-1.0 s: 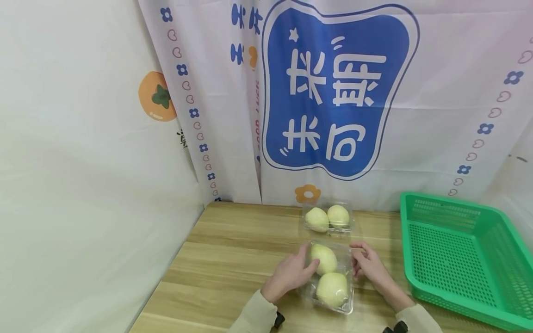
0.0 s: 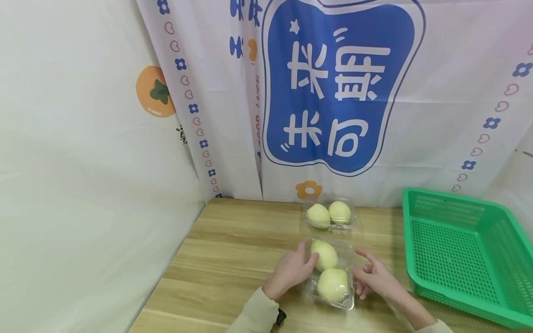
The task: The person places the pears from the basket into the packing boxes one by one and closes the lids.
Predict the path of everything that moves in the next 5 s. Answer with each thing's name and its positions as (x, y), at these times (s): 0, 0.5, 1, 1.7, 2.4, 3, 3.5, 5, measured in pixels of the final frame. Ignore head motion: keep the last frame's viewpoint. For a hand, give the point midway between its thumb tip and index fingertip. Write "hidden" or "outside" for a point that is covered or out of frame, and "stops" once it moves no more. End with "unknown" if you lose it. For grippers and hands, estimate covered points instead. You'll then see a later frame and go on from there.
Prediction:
right hand: (346, 260) (345, 267) (345, 271) stops

